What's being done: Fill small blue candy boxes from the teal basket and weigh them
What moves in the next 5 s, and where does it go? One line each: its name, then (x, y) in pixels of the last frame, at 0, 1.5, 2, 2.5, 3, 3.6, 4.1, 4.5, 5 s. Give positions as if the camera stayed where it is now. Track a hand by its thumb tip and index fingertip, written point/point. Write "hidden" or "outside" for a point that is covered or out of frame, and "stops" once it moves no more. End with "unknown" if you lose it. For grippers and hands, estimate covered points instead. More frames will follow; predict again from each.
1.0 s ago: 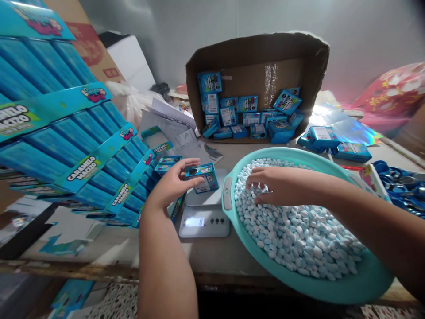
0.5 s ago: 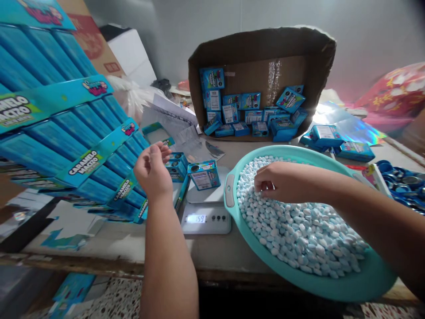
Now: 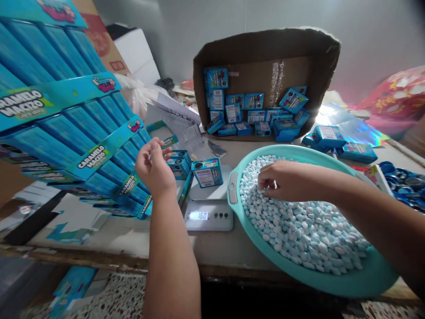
small blue candy box: (207, 173) (235, 150) (212, 174) stops
left hand: (155, 142)/(158, 140) (229, 163)/(245, 156) (215, 179)/(212, 164) (189, 146)/(182, 138) (157, 145)/(147, 140) (166, 145)/(158, 139) stops
right hand: (270, 192)/(267, 194) (272, 192)/(265, 194) (273, 194)/(263, 194) (277, 194)/(272, 194) (276, 183)/(274, 187) (275, 181)/(271, 184) (270, 183)/(270, 185) (272, 195)/(268, 189) (278, 190)/(276, 191)

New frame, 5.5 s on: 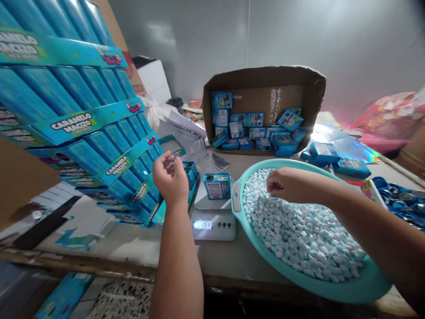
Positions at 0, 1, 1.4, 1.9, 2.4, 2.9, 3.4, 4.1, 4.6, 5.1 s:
small blue candy box: (217, 186) (217, 186) (217, 186) (217, 186) (217, 186) (217, 186) (206, 184) (168, 179) (180, 185) (180, 180)
left hand: (178, 158)/(170, 152) (179, 158)/(175, 154) (178, 158)/(176, 155) (176, 158)/(174, 154) (177, 159)/(175, 154) (202, 160)/(202, 156) (207, 179)/(206, 167) (177, 173)/(161, 167) (184, 192)/(172, 171) (192, 184)/(166, 171)
right hand: (276, 193)/(276, 197) (207, 175)/(205, 181) (208, 175)/(206, 179) (248, 180)/(243, 182) (261, 199)/(253, 198) (269, 200)/(264, 204) (267, 201)/(263, 201) (264, 201)/(262, 200) (260, 199)/(258, 197) (261, 202)/(258, 197)

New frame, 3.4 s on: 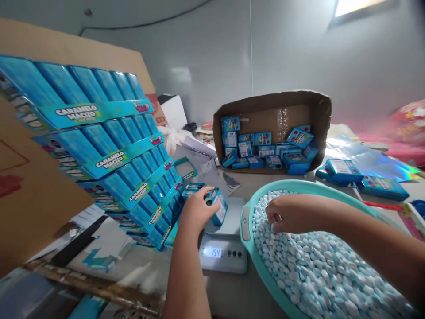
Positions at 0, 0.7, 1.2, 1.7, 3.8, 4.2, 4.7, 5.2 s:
small blue candy box: (216, 206) (182, 202) (191, 207) (191, 203) stops
left hand: (217, 201)/(216, 189) (190, 195)/(176, 189) (196, 213)/(186, 192) (204, 205)/(181, 192) (289, 199)/(263, 193) (287, 207)/(267, 190) unknown
right hand: (280, 228)/(276, 226) (277, 227)/(274, 226) (272, 226)/(270, 222) (273, 228)/(270, 223) (309, 269)/(293, 206) (300, 258)/(290, 219) (308, 245)/(297, 233) (303, 193)/(304, 189)

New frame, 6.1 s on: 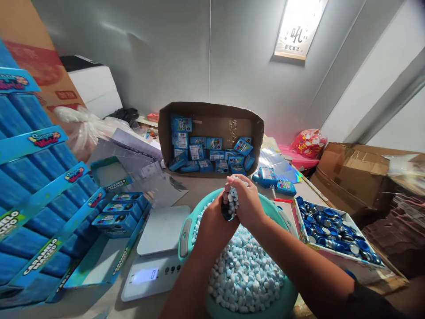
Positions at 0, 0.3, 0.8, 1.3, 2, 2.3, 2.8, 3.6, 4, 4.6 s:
handful of blue and white candies: (232, 198) (229, 202) (228, 204) (229, 205) (230, 203) (232, 211) (231, 210) hidden hidden hidden
left hand: (238, 213)/(237, 198) (235, 210)/(234, 204) (236, 211)/(234, 202) (233, 217)/(233, 201) (234, 211)/(231, 199) (236, 215)/(234, 205) (234, 215)/(233, 209) (234, 218)/(231, 210) (234, 219)/(231, 206) (234, 220)/(234, 205)
right hand: (228, 178)/(231, 186) (225, 180)/(228, 187) (223, 182)/(225, 187) (225, 185)/(226, 189) (236, 173)/(223, 186) (232, 179)/(224, 193) (232, 184)/(224, 199) (234, 212)/(203, 202) (233, 223)/(208, 196) (230, 226)/(217, 228)

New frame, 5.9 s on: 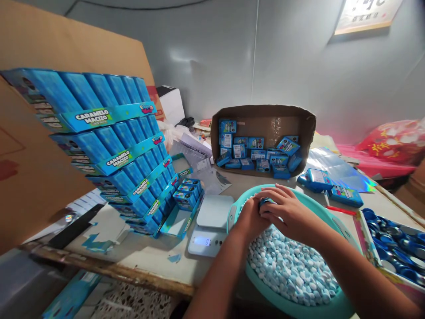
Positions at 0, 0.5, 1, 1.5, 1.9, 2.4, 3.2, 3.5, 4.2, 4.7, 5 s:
handful of blue and white candies: hidden hidden hidden hidden hidden hidden (288, 217) (294, 206) (272, 187) (270, 193) (270, 194)
left hand: (272, 213)/(276, 206) (274, 216)/(277, 210) (277, 214)/(272, 198) (275, 211)/(270, 196) (276, 209)/(268, 195) (276, 210)/(267, 195) (277, 208)/(267, 193) (279, 209)/(272, 192) (276, 211)/(275, 203) (274, 212)/(273, 205) (277, 210)/(275, 199)
right hand: (267, 213)/(262, 218) (266, 215)/(266, 220) (274, 193)/(273, 200) (274, 189)/(273, 193) (283, 227)/(284, 214) (282, 248)/(280, 225) (284, 224)/(285, 226) (283, 200)/(285, 204) (272, 172)/(273, 179) (270, 174)/(270, 183) (270, 177)/(270, 185)

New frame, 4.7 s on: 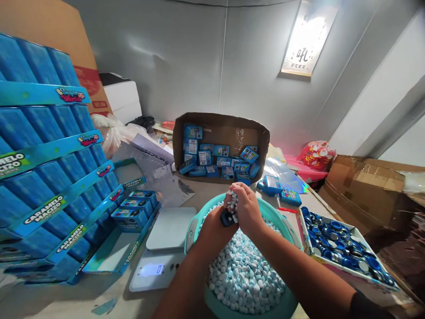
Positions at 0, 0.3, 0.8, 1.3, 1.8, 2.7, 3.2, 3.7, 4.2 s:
handful of blue and white candies: (232, 203) (232, 204) (235, 206) (236, 208) (235, 211) hidden hidden hidden hidden
left hand: (236, 221)/(236, 215) (238, 219)/(237, 208) (240, 220)/(238, 210) (239, 220)/(236, 214) (240, 218)/(238, 216) (237, 216)/(235, 210) (237, 216)/(231, 215) (233, 217)/(229, 206) (233, 217)/(229, 203)
right hand: (232, 184)/(232, 192) (232, 187)/(232, 195) (232, 190)/(232, 196) (232, 192)/(233, 198) (233, 191)/(233, 200) (230, 191)/(227, 197) (226, 191)/(222, 196) (227, 188)/(224, 195) (228, 188)/(225, 195)

